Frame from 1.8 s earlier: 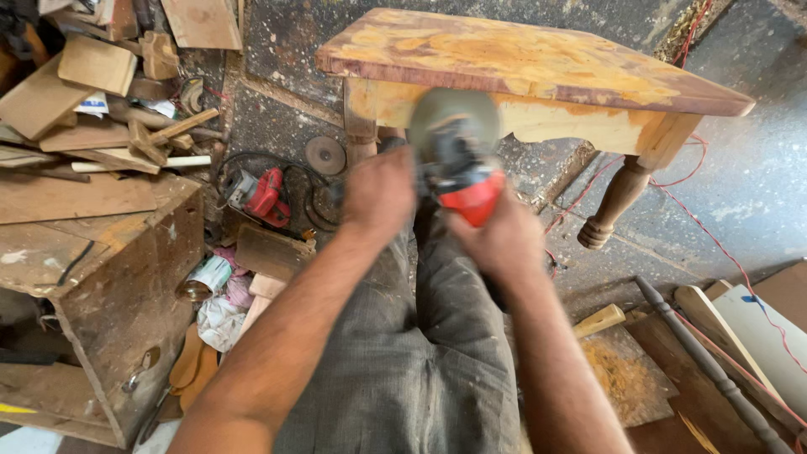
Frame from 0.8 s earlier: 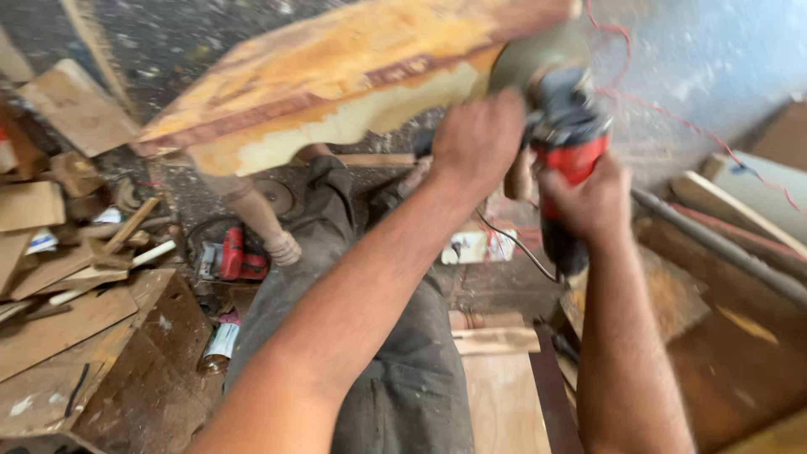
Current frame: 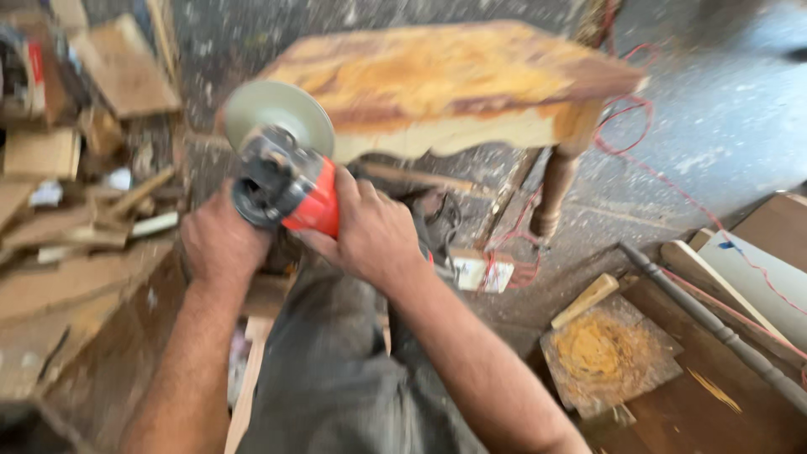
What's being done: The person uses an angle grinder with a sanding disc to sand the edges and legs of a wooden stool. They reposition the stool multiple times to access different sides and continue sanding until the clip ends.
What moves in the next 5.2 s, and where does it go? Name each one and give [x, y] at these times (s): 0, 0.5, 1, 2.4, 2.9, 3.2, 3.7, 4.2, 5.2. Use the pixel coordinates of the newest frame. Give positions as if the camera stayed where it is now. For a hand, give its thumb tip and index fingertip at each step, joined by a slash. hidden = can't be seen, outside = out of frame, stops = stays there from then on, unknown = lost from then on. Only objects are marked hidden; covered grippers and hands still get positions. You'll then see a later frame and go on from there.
red and black angle grinder: [305, 192] [714, 154] [289, 154] [495, 107] [425, 184] [290, 192] [567, 159] [649, 184] [646, 128]
left hand: [267, 208]/[252, 207] [651, 102]/[648, 103] [278, 171]/[254, 154] [426, 91]/[423, 97] [367, 172]/[366, 169] [280, 208]/[266, 198] [508, 137]/[506, 133] [584, 135]/[579, 133] [590, 124]/[584, 122]
right hand: [308, 238]/[349, 169] [661, 158]/[677, 159] [313, 191]/[353, 141] [474, 133]/[503, 115] [415, 205]/[441, 190] [299, 222]/[328, 166] [545, 179]/[577, 153] [617, 177]/[636, 164] [632, 157]/[655, 142]

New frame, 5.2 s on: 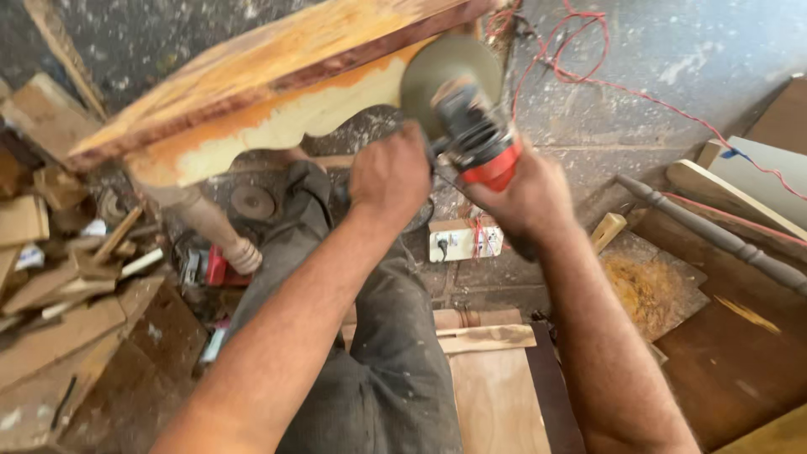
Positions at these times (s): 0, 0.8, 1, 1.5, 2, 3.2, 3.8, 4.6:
red and black angle grinder: [483, 154] [256, 264] [126, 333] [161, 330] [115, 323] [100, 335] [145, 332] [168, 317]
left hand: [423, 162]/[419, 160] [220, 275]/[200, 267] [133, 336]/[110, 332] [133, 341]/[123, 328] [101, 345]/[84, 333] [96, 344]/[81, 334] [119, 342]/[109, 325] [140, 331]/[132, 322]
right hand: [471, 192]/[502, 163] [246, 308]/[282, 248] [138, 367]/[156, 304] [153, 358]/[150, 293] [121, 359]/[117, 297] [83, 362]/[105, 299] [123, 366]/[145, 304] [151, 355]/[192, 317]

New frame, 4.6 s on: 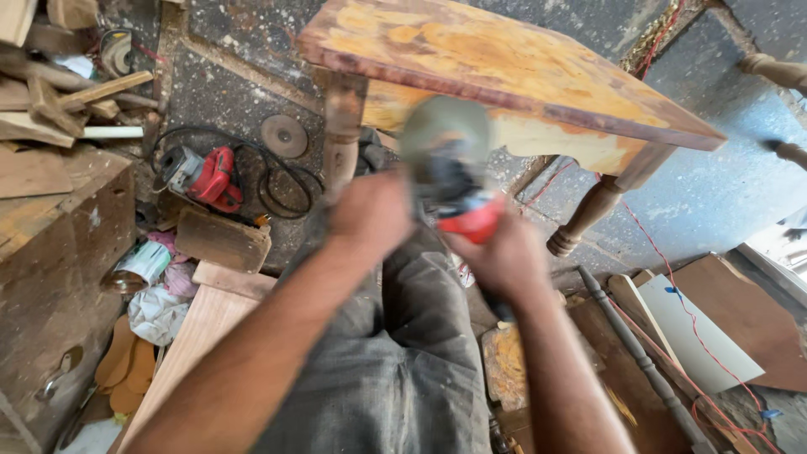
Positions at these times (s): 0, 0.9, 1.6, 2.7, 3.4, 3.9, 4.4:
red and black angle grinder: [467, 209] [499, 224] [671, 265] [591, 309] [508, 383] [512, 374] [615, 296]
wooden stool with turned legs: [504, 95] [504, 95] [504, 95] [504, 95] outside outside [459, 31]
left hand: [403, 202]/[396, 188] [458, 213]/[456, 183] [643, 220]/[640, 208] [678, 245]/[657, 231] [615, 195]/[601, 187] [570, 191]/[559, 160] [348, 42]/[327, 18]
right hand: [441, 235]/[480, 222] [492, 256]/[534, 227] [652, 265]/[667, 250] [589, 319]/[580, 294] [505, 383]/[500, 372] [505, 374]/[506, 365] [597, 297]/[608, 284]

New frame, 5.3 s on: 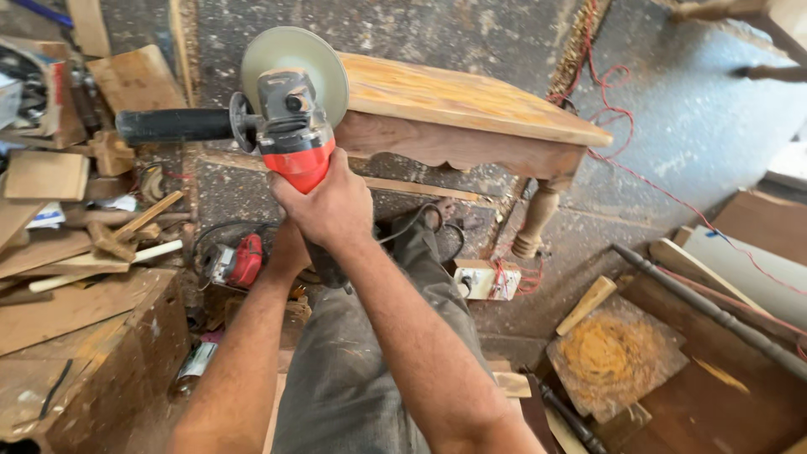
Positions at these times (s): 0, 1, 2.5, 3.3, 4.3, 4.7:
red and black angle grinder: [296, 151] [637, 379] [640, 221] [437, 183] [619, 190] [639, 186]
wooden stool with turned legs: [441, 120] [452, 151] [442, 128] [419, 77] [457, 84] [448, 95]
left hand: [328, 224]/[315, 196] [521, 242]/[496, 214] [335, 203]/[323, 189] [330, 216]/[310, 194] [349, 214]/[319, 192] [340, 222]/[307, 200]
right hand: [282, 178]/[332, 161] [625, 374]/[628, 366] [618, 229]/[626, 211] [413, 193]/[428, 181] [593, 192]/[603, 182] [612, 188]/[617, 183]

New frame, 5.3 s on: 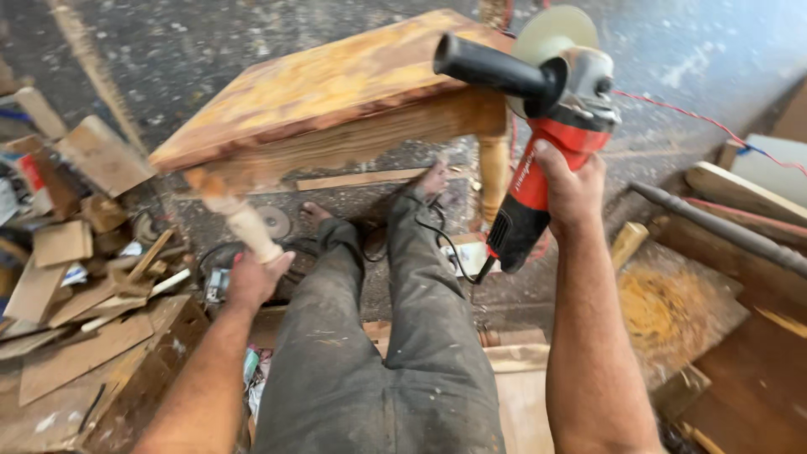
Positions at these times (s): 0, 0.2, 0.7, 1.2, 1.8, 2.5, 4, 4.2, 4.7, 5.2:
red and black angle grinder: [564, 134] [460, 164] [174, 257] [466, 177] [572, 364] [561, 360] [551, 296] [542, 221] [373, 183] [374, 170]
wooden stool with turned legs: [347, 113] [319, 115] [189, 173] [189, 173] [309, 138] [336, 105] [301, 127] [275, 116] [271, 161] [275, 165]
left hand: [291, 257]/[263, 245] [290, 260]/[264, 249] [209, 355]/[200, 345] [207, 316]/[184, 296] [203, 208]/[155, 194] [158, 82]/[103, 54] [308, 107]/[300, 103] [310, 153]/[311, 161] [312, 175]/[311, 176] [320, 183]/[317, 179]
right hand: [540, 148]/[543, 129] [424, 176]/[439, 160] [177, 277]/[187, 230] [437, 192]/[463, 165] [555, 365]/[565, 356] [540, 356]/[552, 345] [529, 290]/[542, 286] [512, 230]/[529, 215] [378, 189]/[382, 166] [381, 183]/[385, 162]

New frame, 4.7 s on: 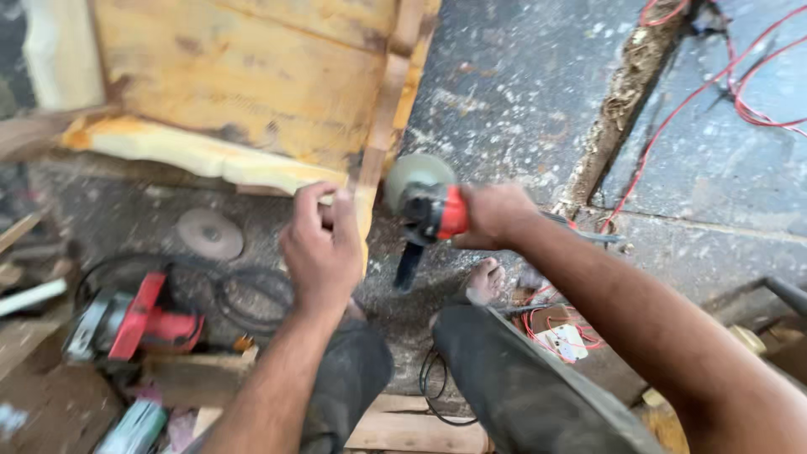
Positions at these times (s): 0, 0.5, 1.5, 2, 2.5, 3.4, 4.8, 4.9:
red and black angle grinder: [448, 212] [453, 187] [511, 75] [499, 110] [494, 110] [483, 150] outside outside
wooden stool with turned legs: [240, 88] [252, 98] [262, 108] [271, 104] stops
left hand: [343, 164]/[338, 166] [355, 189]/[350, 175] [364, 190]/[357, 174] [412, 206]/[406, 199] [458, 148]/[441, 140] [449, 176]/[432, 163] [482, 29]/outside [480, 56]/[461, 29]
right hand: [458, 229]/[474, 184] [463, 216]/[478, 178] [505, 126]/[527, 106] [496, 158]/[511, 124] [504, 143]/[517, 104] [489, 175]/[502, 140] outside outside

